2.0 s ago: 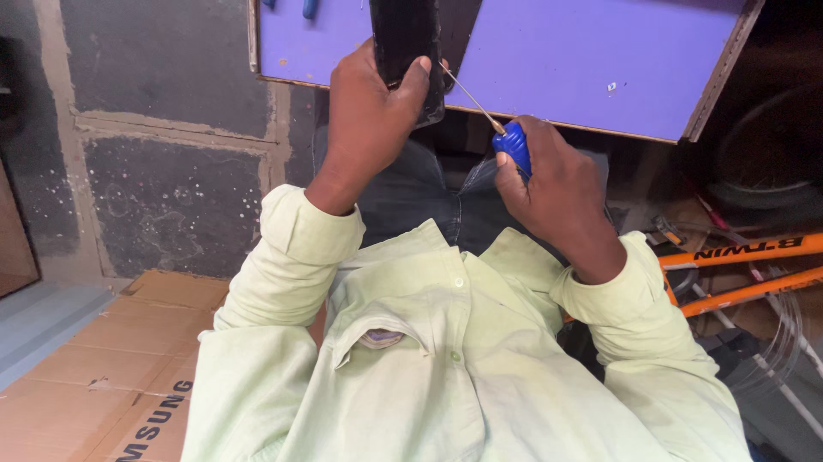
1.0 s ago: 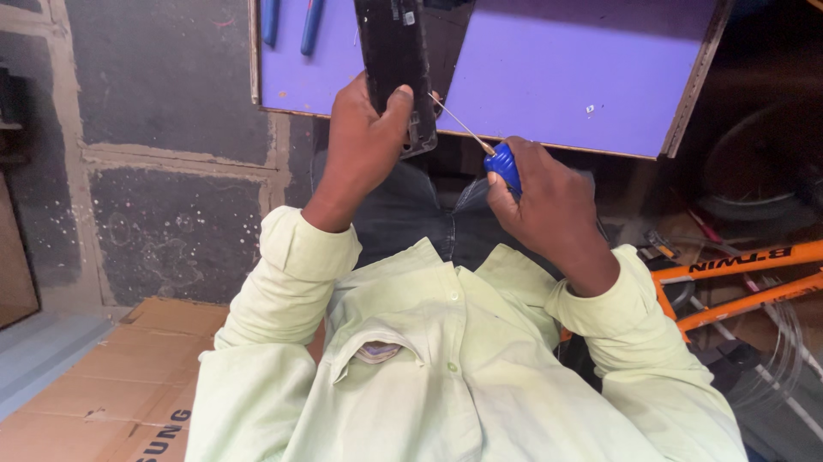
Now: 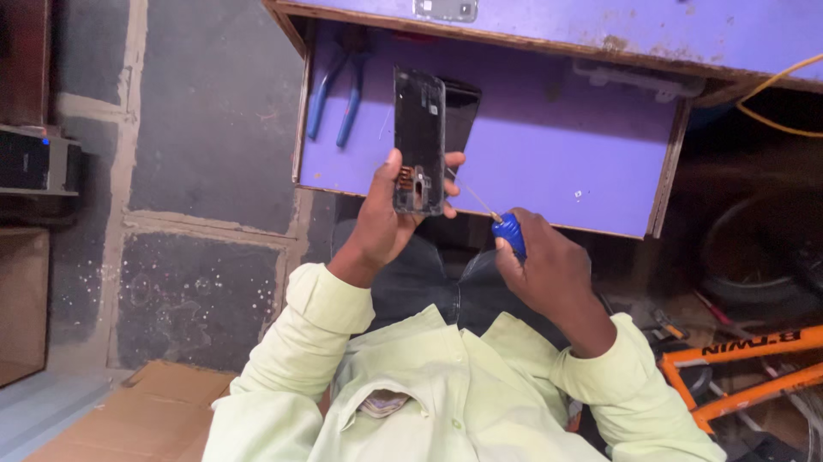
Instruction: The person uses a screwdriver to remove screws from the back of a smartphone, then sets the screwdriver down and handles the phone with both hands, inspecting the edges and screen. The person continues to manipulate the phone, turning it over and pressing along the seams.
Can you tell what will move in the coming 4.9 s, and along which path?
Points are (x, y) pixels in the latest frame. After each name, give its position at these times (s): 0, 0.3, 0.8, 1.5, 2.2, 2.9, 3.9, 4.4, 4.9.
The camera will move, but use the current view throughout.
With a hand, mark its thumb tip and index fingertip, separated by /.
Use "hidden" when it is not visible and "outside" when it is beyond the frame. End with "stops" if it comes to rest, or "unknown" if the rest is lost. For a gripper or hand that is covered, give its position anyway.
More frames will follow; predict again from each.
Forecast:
black phone back cover: (419, 141) (424, 151) (415, 154) (411, 153) (425, 149) (428, 156) (433, 154) stops
left hand: (392, 152)/(451, 153) (397, 160)/(446, 160) (379, 157)/(438, 154) (365, 145)/(431, 147) (378, 145)/(448, 158) (390, 168)/(447, 151) (398, 173)/(451, 153) stops

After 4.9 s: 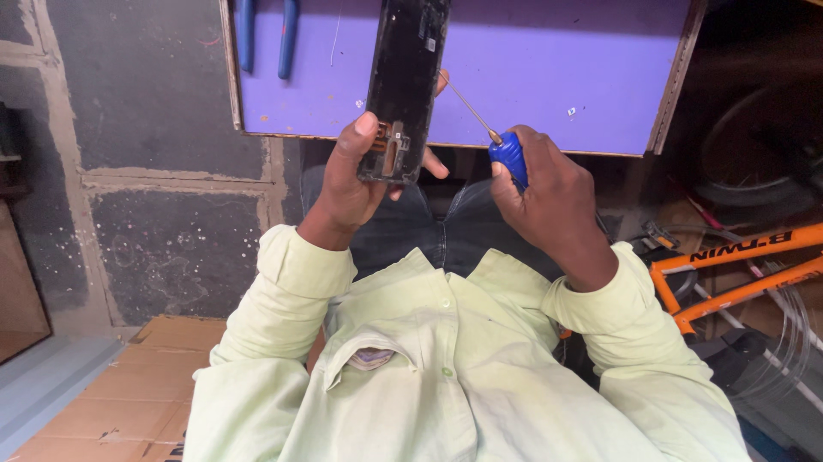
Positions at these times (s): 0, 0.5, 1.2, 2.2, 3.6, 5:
black phone back cover: (405, 82) (406, 83) (408, 85) (385, 77) (433, 125) (411, 49)
blue electric screwdriver: (508, 157) (510, 157) (508, 157) (506, 178) (525, 169) (510, 187)
left hand: (362, 115)/(427, 79) (364, 121)/(426, 78) (365, 119)/(428, 80) (326, 95)/(416, 83) (395, 175)/(446, 104) (387, 102)/(384, 84)
right hand: (497, 165)/(511, 131) (499, 165)/(512, 132) (499, 167)/(513, 132) (497, 188)/(500, 155) (526, 153)/(508, 128) (523, 166)/(490, 146)

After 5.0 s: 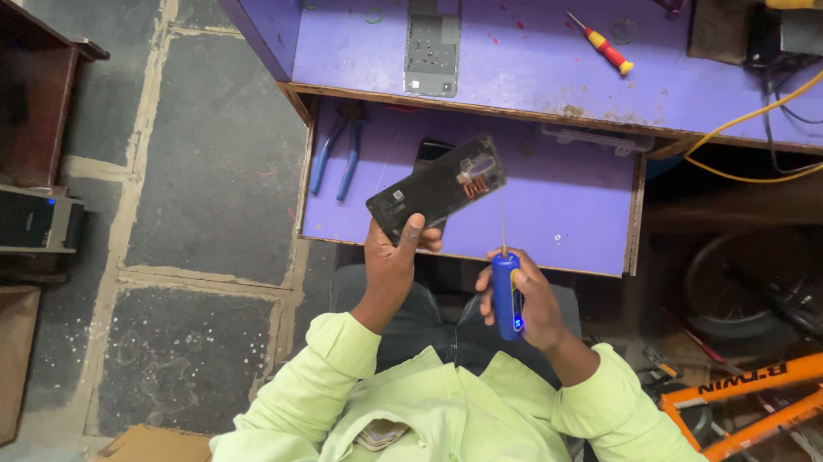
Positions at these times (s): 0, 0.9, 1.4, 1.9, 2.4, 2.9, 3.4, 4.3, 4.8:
black phone back cover: (436, 187) (432, 168) (437, 172) (440, 181) (437, 180) (440, 177) (437, 178) (437, 185) (444, 183)
blue electric screwdriver: (507, 289) (491, 288) (491, 285) (493, 286) (495, 282) (490, 282) (491, 281) (480, 287) (478, 285)
left hand: (417, 219)/(415, 208) (403, 217)/(421, 206) (408, 219)/(427, 209) (411, 220)/(428, 211) (412, 222)/(429, 212) (408, 220)/(427, 209) (407, 222)/(425, 207) (414, 224)/(431, 211) (417, 226)/(432, 213)
right hand: (515, 272)/(489, 257) (491, 286)/(475, 276) (491, 283)/(475, 274) (491, 283)/(478, 272) (489, 281)/(483, 268) (487, 282)/(481, 267) (493, 277)/(480, 264) (476, 286)/(470, 280) (475, 286)/(467, 278)

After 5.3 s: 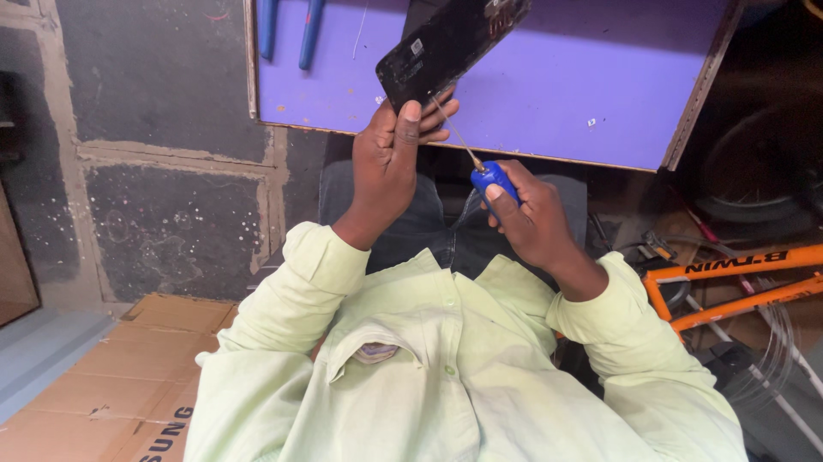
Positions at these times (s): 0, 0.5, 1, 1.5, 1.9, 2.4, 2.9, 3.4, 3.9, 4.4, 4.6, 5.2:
black phone back cover: (453, 41) (452, 40) (451, 40) (443, 34) (450, 38) (442, 49) (435, 31) (423, 51) (425, 59) stops
blue electric screwdriver: (494, 185) (493, 185) (490, 184) (489, 184) (497, 186) (491, 191) (506, 175) (515, 165) (512, 167) (512, 168) (510, 169) (506, 174)
left hand: (412, 109)/(434, 86) (410, 106)/(433, 82) (409, 104)/(431, 81) (405, 107)/(428, 89) (402, 110)/(425, 94) (422, 116)/(424, 97) (414, 96)/(416, 93) (394, 95)/(396, 78) (401, 104)/(398, 76) stops
right hand: (488, 188)/(479, 177) (486, 190)/(479, 179) (485, 188)/(480, 177) (484, 191)/(482, 174) (487, 190)/(490, 159) (481, 199)/(493, 167) (495, 182)/(503, 155) (505, 169)/(512, 150) (502, 171)/(508, 151) (502, 173)/(508, 153) (500, 174)/(508, 151) (495, 180)/(503, 159)

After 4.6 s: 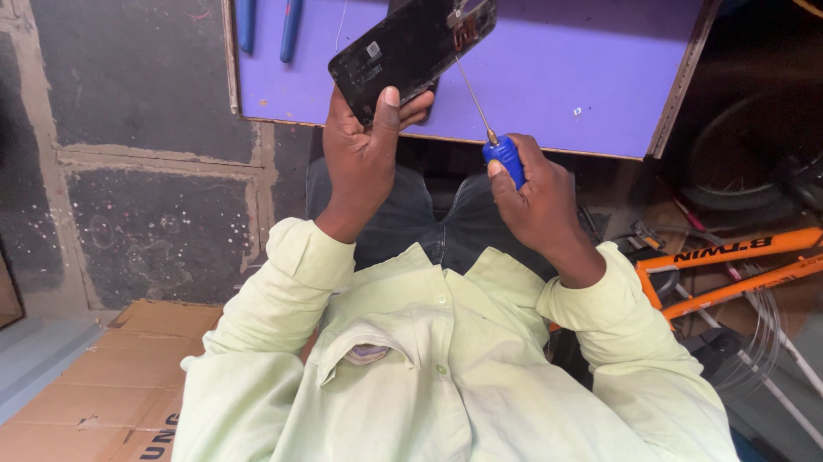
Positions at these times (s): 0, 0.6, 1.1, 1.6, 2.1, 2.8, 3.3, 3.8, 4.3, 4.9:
blue electric screwdriver: (503, 159) (499, 164) (495, 167) (489, 172) stops
right hand: (492, 164)/(500, 141) (488, 171)/(495, 149) (485, 175)/(489, 148) (479, 181)/(483, 153) (476, 184)/(484, 160) stops

